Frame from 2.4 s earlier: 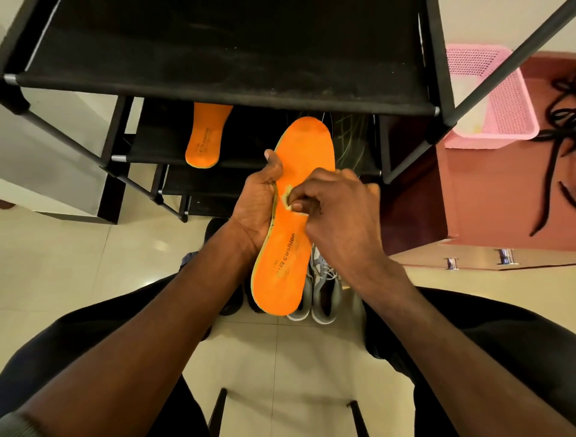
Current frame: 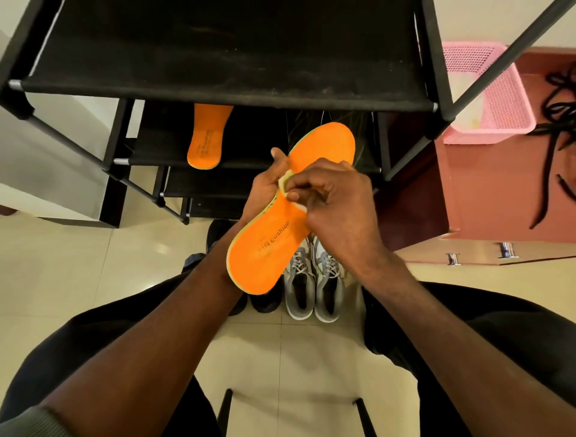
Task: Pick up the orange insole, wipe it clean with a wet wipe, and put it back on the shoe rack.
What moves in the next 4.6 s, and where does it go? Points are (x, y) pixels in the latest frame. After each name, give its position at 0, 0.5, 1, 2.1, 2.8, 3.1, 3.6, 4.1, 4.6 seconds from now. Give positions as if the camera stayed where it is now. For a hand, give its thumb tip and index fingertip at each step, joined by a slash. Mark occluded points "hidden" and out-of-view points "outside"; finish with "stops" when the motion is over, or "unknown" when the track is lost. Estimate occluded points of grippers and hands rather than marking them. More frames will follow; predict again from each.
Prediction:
orange insole: hidden hidden (321, 195) (302, 180) (307, 192) (314, 192) (307, 191) (294, 185) (299, 183)
yellow-white wet wipe: (285, 184) (279, 192) (345, 165) (300, 187) (308, 185) (333, 176) (328, 177) (315, 184) (345, 165)
right hand: (299, 191)/(287, 189) (290, 197)/(279, 201) (346, 170)/(341, 163) (313, 196)/(298, 193) (318, 190)/(308, 183) (340, 191)/(334, 175) (338, 184)/(328, 176) (328, 190)/(315, 186) (351, 171)/(343, 164)

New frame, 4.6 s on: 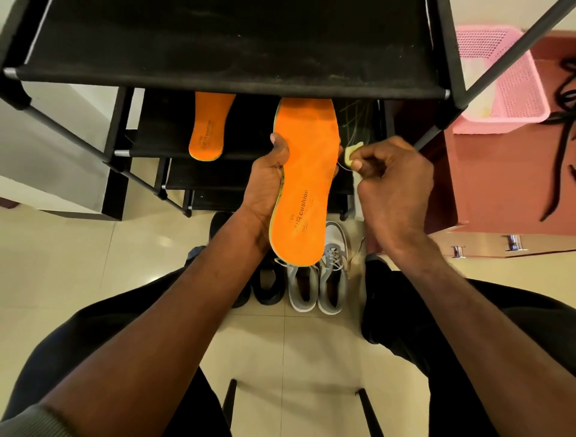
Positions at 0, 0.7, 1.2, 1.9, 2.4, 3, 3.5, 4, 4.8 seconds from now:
orange insole: (305, 175) (311, 179) (308, 181) (327, 189) (303, 182) (314, 177) (317, 171) (336, 157) (313, 149)
yellow-white wet wipe: (353, 156) (319, 180) (305, 185) (354, 157) (298, 181) (322, 168) (295, 186) (315, 175) (289, 186)
left hand: (279, 135)/(311, 145) (290, 152)/(325, 160) (285, 153)/(327, 160) (302, 146)/(339, 160) (280, 137)/(328, 154) (304, 146)/(337, 160) (294, 151)/(336, 168) (314, 154)/(350, 168) (293, 136)/(332, 156)
right hand: (359, 162)/(351, 155) (330, 189)/(319, 184) (320, 195)/(306, 191) (362, 160)/(356, 150) (311, 186)/(297, 184) (331, 176)/(322, 169) (308, 190)/(295, 188) (320, 180)/(312, 170) (311, 190)/(289, 185)

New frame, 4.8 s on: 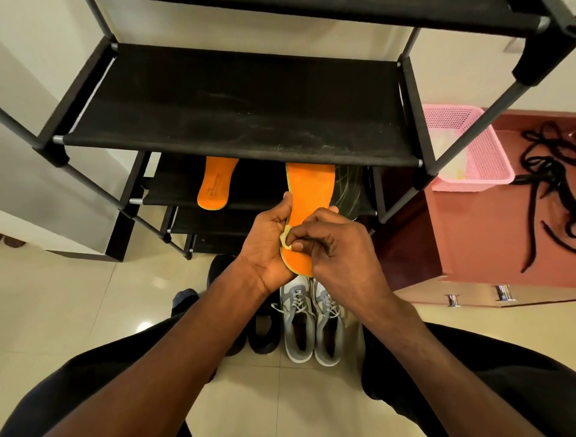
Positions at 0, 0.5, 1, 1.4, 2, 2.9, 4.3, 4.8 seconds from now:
orange insole: (308, 205) (307, 204) (297, 202) (311, 207) (302, 206) (270, 195) (316, 211) (290, 206)
yellow-white wet wipe: (286, 238) (307, 226) (280, 245) (316, 222) (312, 220) (271, 246) (329, 208) (281, 262)
left hand: (290, 194)/(325, 211) (289, 193)/(326, 203) (289, 193)/(319, 199) (295, 203)/(333, 207) (288, 198)/(326, 201) (255, 193)/(292, 192) (296, 205)/(324, 209) (271, 200)/(303, 206)
right hand: (305, 241)/(286, 237) (317, 232)/(307, 224) (299, 248)/(282, 248) (324, 230)/(314, 223) (321, 225)/(311, 216) (284, 253)/(276, 252) (335, 216)/(328, 208) (293, 266)/(284, 263)

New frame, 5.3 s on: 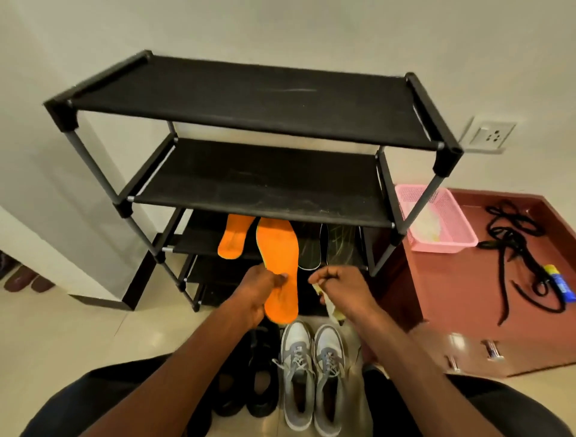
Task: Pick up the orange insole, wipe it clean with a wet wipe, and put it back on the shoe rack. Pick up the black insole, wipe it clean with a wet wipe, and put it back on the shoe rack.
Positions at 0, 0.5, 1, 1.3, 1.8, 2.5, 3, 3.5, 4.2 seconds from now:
orange insole: (280, 266) (269, 252) (265, 233) (267, 234) stops
yellow-white wet wipe: (326, 299) (290, 291) (292, 267) (310, 270) (313, 284) (325, 342) (334, 277) (327, 268) (326, 256)
black insole with pale streaks: (310, 243) (310, 243) (310, 243) (310, 243) (307, 244) (277, 274) (286, 325) (301, 314) (293, 305)
left hand: (285, 279)/(286, 272) (265, 259)/(264, 264) (257, 251)/(258, 255) (263, 249)/(256, 260) (289, 246)/(286, 250) (266, 245)/(284, 255) (276, 259)/(305, 280) (299, 260)/(329, 269) (293, 256)/(319, 269)
right hand: (326, 283)/(310, 282) (272, 262)/(274, 278) (284, 245)/(280, 248) (303, 254)/(299, 254) (307, 258)/(312, 267) (301, 316)/(306, 324) (326, 274)/(326, 264) (323, 263)/(327, 251) (337, 256)/(327, 252)

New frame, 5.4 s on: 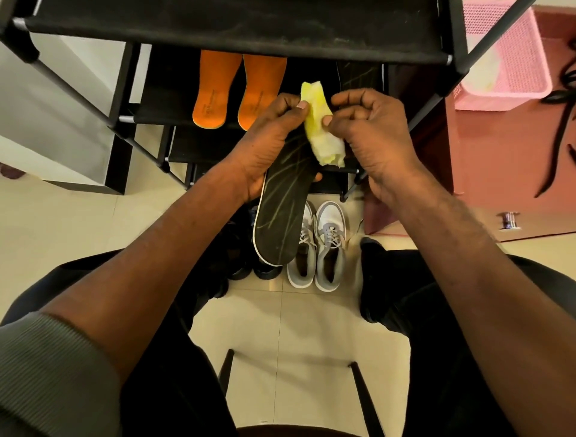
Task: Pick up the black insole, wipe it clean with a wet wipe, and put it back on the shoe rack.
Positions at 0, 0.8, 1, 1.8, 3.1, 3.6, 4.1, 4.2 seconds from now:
yellow-white wet wipe: (321, 125) (339, 105) (331, 121) (347, 114) (329, 128) (315, 142) (333, 128) (319, 136)
black insole with pale streaks: (286, 187) (280, 189) (276, 189) (287, 176) (283, 185) (280, 188) (286, 185) (280, 186)
left hand: (310, 110)/(311, 121) (317, 136)/(313, 133) (309, 133)/(309, 129) (299, 103)/(332, 125) (307, 109)/(335, 122) (309, 112)/(331, 124) (314, 113)/(341, 127) (310, 111)/(336, 125)
right hand: (323, 121)/(333, 106) (343, 112)/(345, 97) (336, 137)/(344, 105) (346, 111)/(343, 95) (318, 122)/(315, 113) (304, 137)/(298, 126) (322, 121)/(317, 113) (307, 129)/(300, 124)

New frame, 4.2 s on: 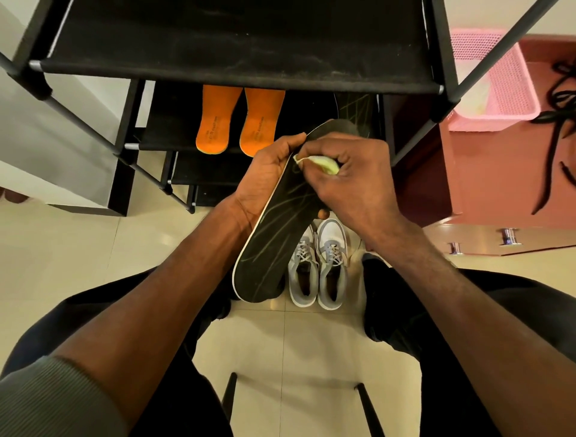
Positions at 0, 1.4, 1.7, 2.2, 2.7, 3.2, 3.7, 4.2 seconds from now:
yellow-white wet wipe: (320, 164) (319, 177) (336, 157) (313, 176) (318, 168) (320, 164) (333, 152) (334, 150)
black insole with pale streaks: (284, 214) (288, 205) (290, 208) (289, 206) (294, 214) (291, 214) (292, 204) (291, 203)
left hand: (311, 141)/(337, 157) (303, 139)/(325, 154) (310, 142)/(340, 158) (307, 138)/(330, 149) (304, 145)/(328, 132) (301, 146)/(323, 131) (304, 132)/(325, 121) (303, 129)/(328, 121)
right hand: (308, 158)/(301, 152) (311, 176)/(303, 169) (324, 153)/(320, 148) (299, 173)/(293, 167) (307, 164)/(301, 157) (307, 157)/(303, 150) (326, 145)/(328, 133) (324, 152)/(323, 130)

